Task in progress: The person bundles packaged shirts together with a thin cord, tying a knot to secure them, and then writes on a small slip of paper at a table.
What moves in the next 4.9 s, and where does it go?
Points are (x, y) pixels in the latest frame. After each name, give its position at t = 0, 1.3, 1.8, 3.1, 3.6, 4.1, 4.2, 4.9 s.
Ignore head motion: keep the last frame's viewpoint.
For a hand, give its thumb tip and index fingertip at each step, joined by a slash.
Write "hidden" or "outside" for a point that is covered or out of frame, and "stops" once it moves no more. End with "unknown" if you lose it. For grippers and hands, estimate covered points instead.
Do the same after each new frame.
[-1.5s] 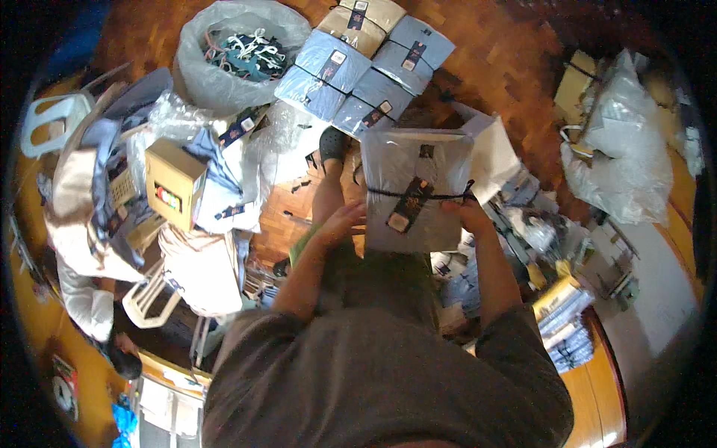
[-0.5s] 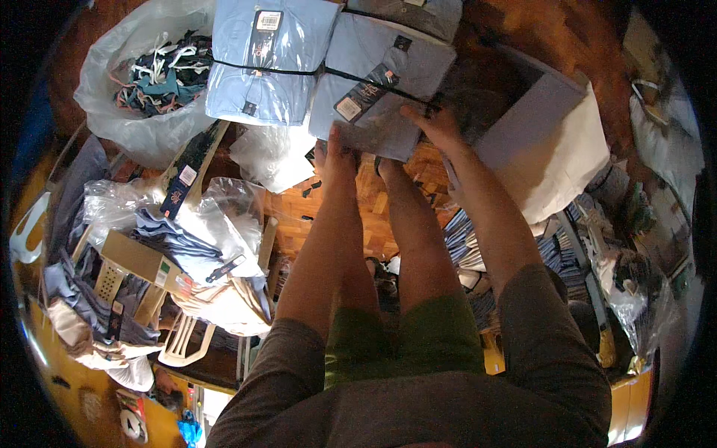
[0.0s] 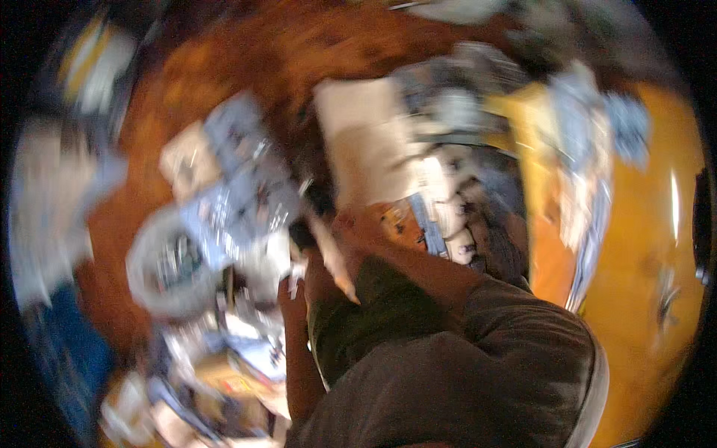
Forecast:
left hand: (301, 277)/(292, 272) (533, 280)/(551, 258) (541, 282)/(555, 263) (344, 294)/(336, 284) (285, 316)/(281, 312) (322, 312)/(316, 303) (319, 318)/(320, 313) (296, 345)/(296, 336)
right hand: (338, 225)/(339, 223) (539, 298)/(552, 290) (545, 296)/(556, 290) (423, 343)/(420, 339) (453, 330)/(450, 319) (527, 290)/(527, 284) (527, 285)/(526, 278) (510, 204)/(507, 199)

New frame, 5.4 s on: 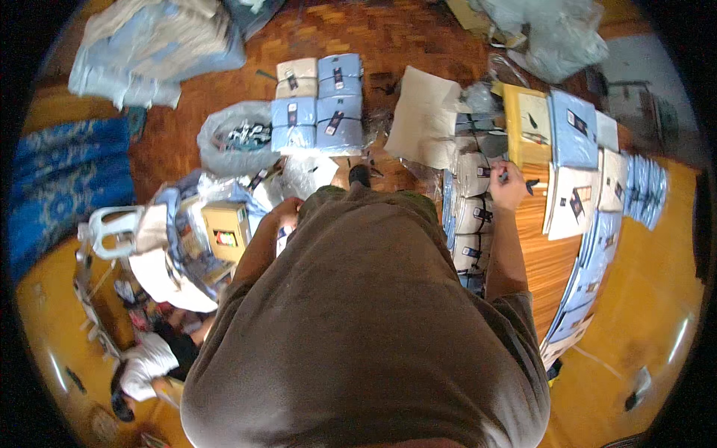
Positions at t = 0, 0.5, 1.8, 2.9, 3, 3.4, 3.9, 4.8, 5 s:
left hand: (302, 220)/(306, 215) (301, 237)/(303, 235) (529, 131)/(524, 131) (547, 120)/(543, 124) (543, 125)/(533, 129) (549, 117)/(541, 123) (548, 117)/(536, 122) (557, 129)/(548, 124) (561, 171)/(570, 163)
right hand: (497, 164)/(500, 167) (491, 163)/(494, 164) (507, 257)/(530, 260) (512, 263)/(526, 267) (516, 259)/(528, 266) (549, 205)/(566, 205) (546, 210)/(562, 205) (537, 224)/(563, 238) (544, 214)/(569, 209)

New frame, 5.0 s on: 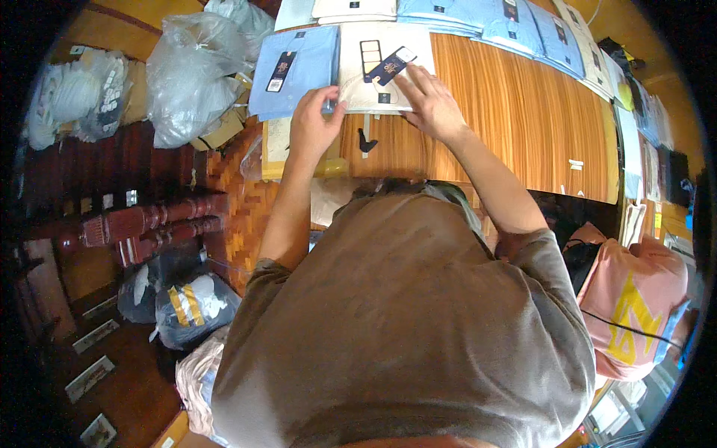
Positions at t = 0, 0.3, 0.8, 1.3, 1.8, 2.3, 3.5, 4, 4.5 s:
left hand: (346, 103)/(335, 89) (367, 85)/(370, 67) (378, 108)/(379, 79) (373, 109)/(375, 81) (351, 19)/outside (354, 23)/outside (431, 21)/outside (442, 28)/(478, 3) (471, 43)/(503, 16)
right hand: (410, 109)/(399, 77) (404, 83)/(402, 64) (420, 107)/(426, 106) (416, 109)/(418, 114) (447, 124)/(449, 124) (449, 128)/(452, 127) (442, 119)/(447, 118) (439, 115)/(440, 114) (432, 120)/(426, 116)

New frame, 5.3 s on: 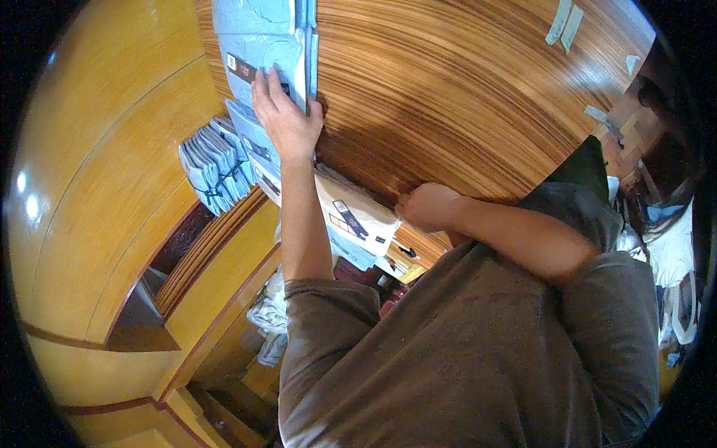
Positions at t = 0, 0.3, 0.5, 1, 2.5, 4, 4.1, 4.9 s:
cream packaged shirt with one navy tag: hidden hidden hidden hidden hidden hidden (82, 39) (421, 215)
left hand: (315, 95)/(270, 70) (322, 86)/(272, 62) (310, 27)/(259, 10) outside unknown
right hand: (412, 216)/(409, 211) (415, 212)/(416, 206) (411, 211)/(417, 202) (444, 177)/(446, 164) (446, 149)/(452, 143) (478, 92)/(463, 78) (469, 83)/(452, 70) (402, 203)/(385, 180)

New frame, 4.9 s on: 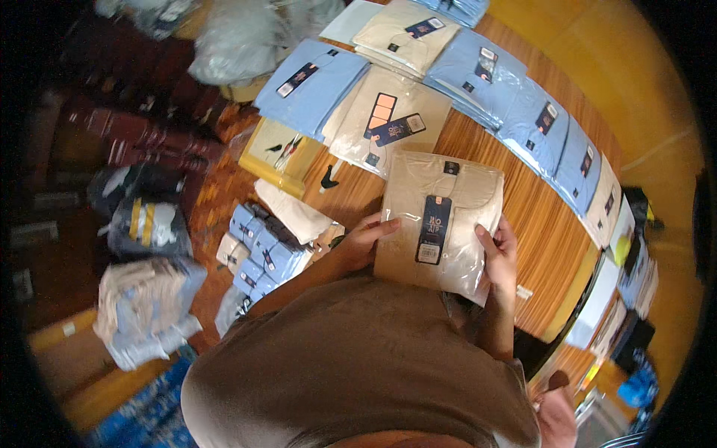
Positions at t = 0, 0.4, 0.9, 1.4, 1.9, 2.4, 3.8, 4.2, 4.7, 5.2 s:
cream packaged shirt with one navy tag: (439, 224) (425, 225) (444, 258) (478, 254) (463, 221) (454, 249) (472, 225) (404, 119) (388, 122) (322, 176)
left hand: (396, 226)/(409, 217) (388, 220)/(401, 199) (351, 162)/(371, 133) (347, 146)/(360, 118) (348, 140)/(356, 113) (382, 232)/(415, 212) (449, 219)/(448, 206) (363, 131)/(364, 116) (374, 250)/(378, 230) (331, 354)/(327, 350)
right hand: (478, 228)/(481, 208) (452, 252)/(469, 238) (461, 278)/(478, 271) (499, 281)/(511, 279) (487, 229)/(492, 228) (432, 288)/(436, 262) (510, 239)/(502, 243) (465, 100)/(464, 111) (368, 87)/(364, 83) (289, 143)/(287, 137)

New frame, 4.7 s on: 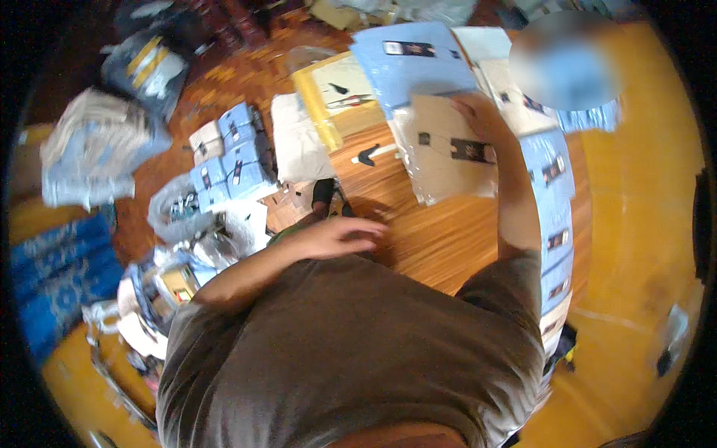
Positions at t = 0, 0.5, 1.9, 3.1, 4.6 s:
cream packaged shirt with one navy tag: (454, 149) (400, 152) hidden hidden hidden
left hand: (367, 248)/(381, 231) (253, 305)/(249, 297) (101, 260)/(108, 269) (128, 316)/(132, 320) (178, 421)/(181, 428)
right hand: (459, 105)/(456, 98) (366, 100)/(367, 92) (110, 188)/(114, 187) (149, 367)/(151, 366) (174, 420)/(172, 419)

